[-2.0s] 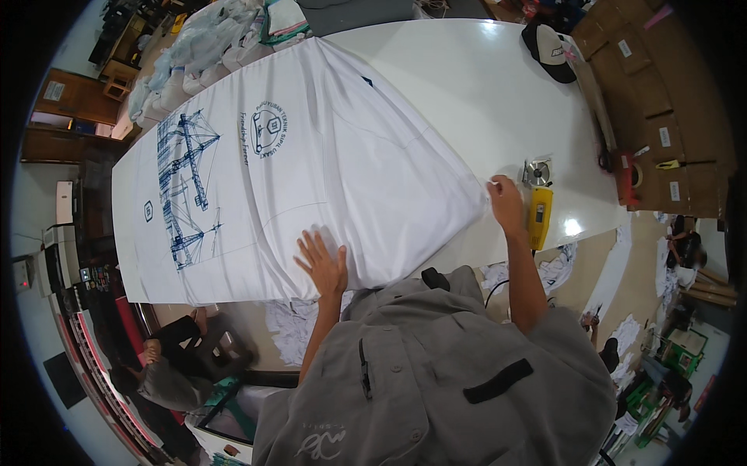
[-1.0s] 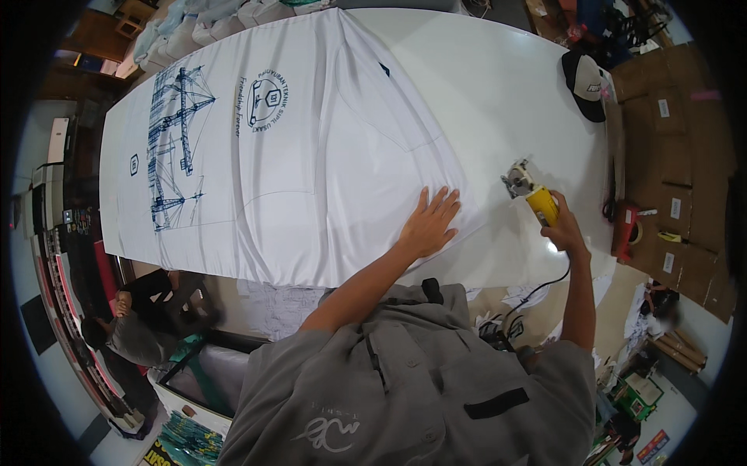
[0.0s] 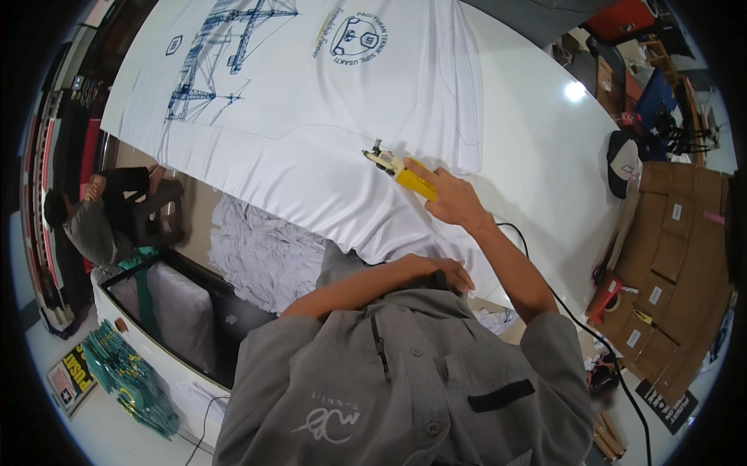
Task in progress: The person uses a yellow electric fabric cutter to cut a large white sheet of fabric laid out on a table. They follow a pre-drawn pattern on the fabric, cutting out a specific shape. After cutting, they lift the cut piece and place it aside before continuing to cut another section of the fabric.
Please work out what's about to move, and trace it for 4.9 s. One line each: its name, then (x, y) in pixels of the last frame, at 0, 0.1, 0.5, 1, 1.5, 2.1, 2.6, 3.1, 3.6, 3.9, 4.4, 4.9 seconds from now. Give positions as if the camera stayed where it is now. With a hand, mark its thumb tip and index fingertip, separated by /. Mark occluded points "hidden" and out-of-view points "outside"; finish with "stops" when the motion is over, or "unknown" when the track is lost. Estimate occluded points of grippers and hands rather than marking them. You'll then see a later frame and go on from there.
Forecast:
yellow electric fabric cutter: (404, 175) (410, 179) (437, 193) (422, 171) (405, 155) (371, 136) (341, 126) (306, 137) (306, 143) (292, 138) (247, 126) (208, 120)
large white fabric sheet with blue prints: (321, 105) (321, 109) (319, 116) (314, 119) (312, 116) (304, 112) (301, 104) (299, 97) (296, 94) (292, 93) (287, 88) (286, 86)
left hand: (464, 290)/(469, 287) (448, 279)/(453, 275) (371, 211)/(356, 181) (372, 213)/(356, 183) (372, 213)/(358, 183) (374, 213)/(361, 184) (375, 214)/(361, 185) (378, 214)/(363, 186) (380, 213)/(367, 185) (380, 214)/(367, 187) (377, 213)/(368, 187) (369, 211)/(360, 181)
right hand: (437, 202)/(411, 161) (438, 206)/(417, 165) (453, 223)/(447, 179) (444, 201)/(431, 155) (430, 185)/(412, 139) (402, 162)/(375, 118) (376, 148)/(342, 110) (344, 151)/(306, 121) (341, 160)/(307, 125) (325, 152)/(291, 121) (278, 137)/(246, 111) (235, 126)/(206, 106)

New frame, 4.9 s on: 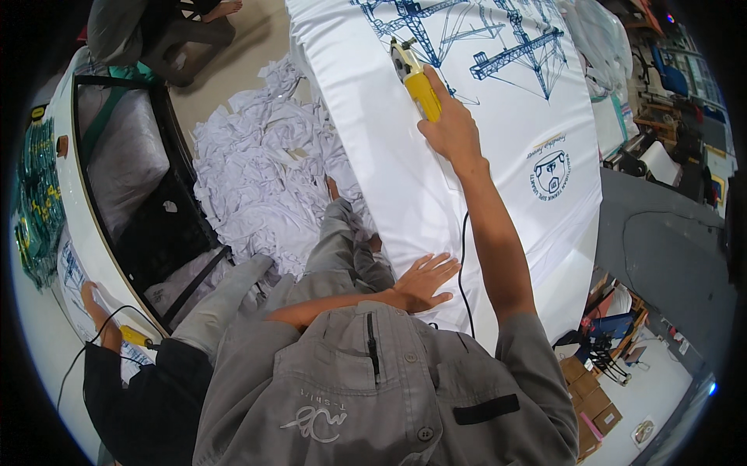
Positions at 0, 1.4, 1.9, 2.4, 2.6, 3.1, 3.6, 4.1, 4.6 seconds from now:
yellow electric fabric cutter: (417, 83) (410, 80) (402, 85) (400, 105) (396, 96) (387, 79) (364, 37) outside outside
large white fabric sheet with blue prints: (479, 128) (454, 65) (451, 57) (442, 40) (439, 32) (432, 11) outside outside outside
white fabric offcut strip: hidden hidden hidden hidden hidden hidden hidden outside (278, 17)
left hand: (450, 295)/(459, 265) outside outside outside unknown
right hand: (429, 123)/(429, 66) (414, 102)/(419, 48) (411, 103)/(409, 50) (404, 109)/(407, 59) (403, 100)/(402, 51) (387, 78)/(388, 32) (358, 31)/outside outside outside

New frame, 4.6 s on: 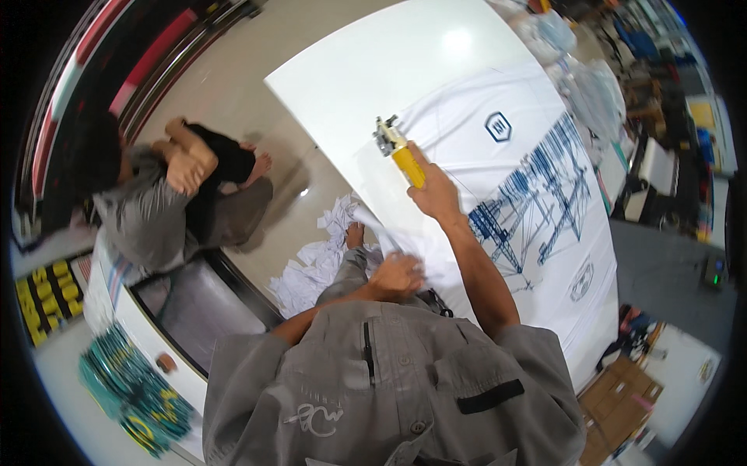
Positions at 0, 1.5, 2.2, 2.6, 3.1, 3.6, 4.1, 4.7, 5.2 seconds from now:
yellow electric fabric cutter: (402, 155) (549, 376) (569, 371) stops
large white fabric sheet with blue prints: (525, 233) (537, 232) (546, 232) (558, 230) (567, 242) (569, 250) (538, 226) (593, 239) (619, 188)
left hand: (416, 281)/(415, 268) (461, 182)/(451, 165) (451, 161)/(435, 131) (418, 156)/(398, 127) (499, 186)/(495, 160) (499, 245)/(494, 236) (543, 335)/(521, 342) (451, 170)/(461, 165) outside
right hand: (414, 191)/(414, 142) (548, 374)/(546, 373) (549, 310)/(562, 308) (546, 313)/(558, 309) (567, 322)/(576, 321) (561, 346)/(563, 352) (581, 350)/(577, 348) (646, 363)/(647, 353) (668, 313)/(669, 316)

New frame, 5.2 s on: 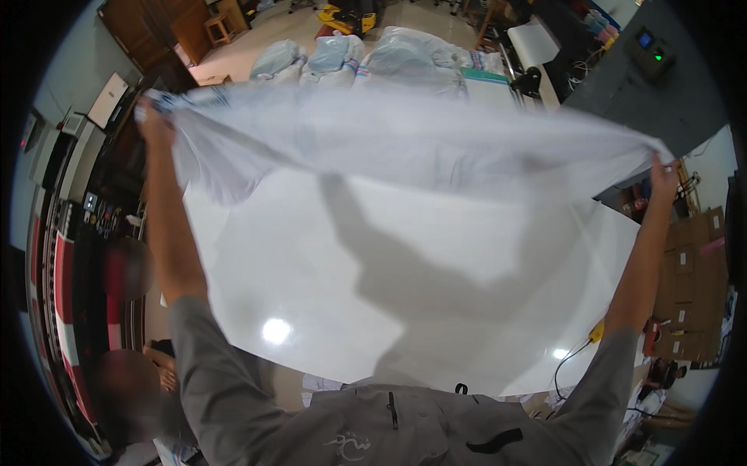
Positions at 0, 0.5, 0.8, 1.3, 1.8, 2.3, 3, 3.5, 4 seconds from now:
yellow electric fabric cutter: (598, 331) (598, 331) (598, 331) (598, 331) (598, 331) (592, 330) (440, 441) (414, 436) (422, 425)
large white fabric sheet with blue prints: (403, 140) (376, 139) (350, 247) (369, 279) (416, 273) (413, 276) (360, 296) (363, 297) (358, 302)
left hand: (140, 98)/(150, 97) (106, 204)/(115, 200) (148, 268)/(151, 273) (174, 324)/(171, 330) (357, 337)/(338, 315) (367, 354)/(358, 331) (404, 388)/(406, 384) stops
right hand: (665, 160)/(671, 160) (635, 271)/(632, 267) (559, 329)/(561, 330) (535, 378)/(538, 374) (545, 355)/(551, 353) (586, 325)/(582, 328) (422, 445)/(461, 428) (397, 444)/(430, 432) (403, 434)/(437, 419)

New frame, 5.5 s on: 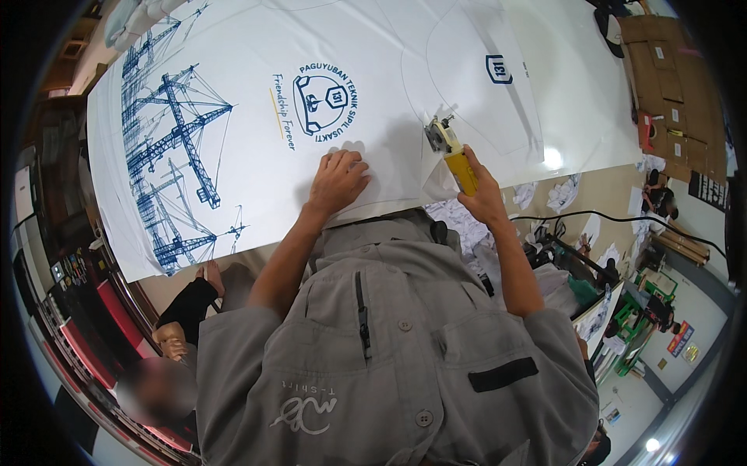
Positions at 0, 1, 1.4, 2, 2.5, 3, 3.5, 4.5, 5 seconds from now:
yellow electric fabric cutter: (454, 160) (432, 124) (421, 102) (417, 69) (435, 80) (422, 48) (397, 3) (470, 33) (511, 69)
large white fabric sheet with blue prints: (292, 116) (290, 116) (292, 121) (291, 119) (292, 108) (298, 90) (295, 87) (299, 83) (298, 54)
left hand: (368, 179)/(365, 168) (370, 184)/(368, 167) (372, 185)/(369, 167) (374, 184)/(370, 168) (370, 186)/(366, 169) (368, 190)/(365, 172) (368, 193)/(365, 175) (279, 122)/(241, 108) (302, 169)/(259, 150)
right hand: (465, 194)/(468, 145) (444, 162)/(449, 111) (424, 137)/(441, 88) (408, 97)/(440, 55) (445, 114)/(450, 64) (432, 84)/(433, 34) (405, 33)/outside (470, 53)/(480, 20) (516, 101)/(518, 58)

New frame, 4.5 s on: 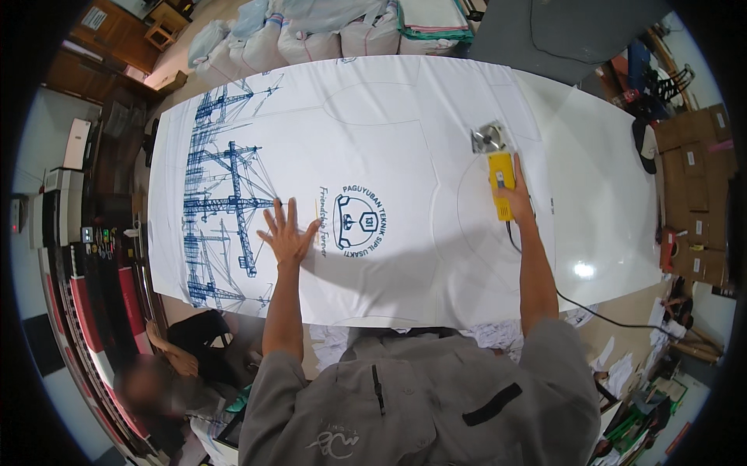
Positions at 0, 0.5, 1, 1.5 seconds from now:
yellow electric fabric cutter: (500, 172) (527, 219) (477, 186) (461, 168)
large white fabric sheet with blue prints: (344, 192) (347, 166) (346, 184) (347, 193)
left hand: (320, 224)/(291, 201) (330, 272)/(298, 245) (421, 291)/(415, 280) (424, 245)/(421, 238)
right hand: (497, 192)/(514, 154) (527, 247)/(540, 200) (503, 210)/(478, 169) (493, 182)/(459, 149)

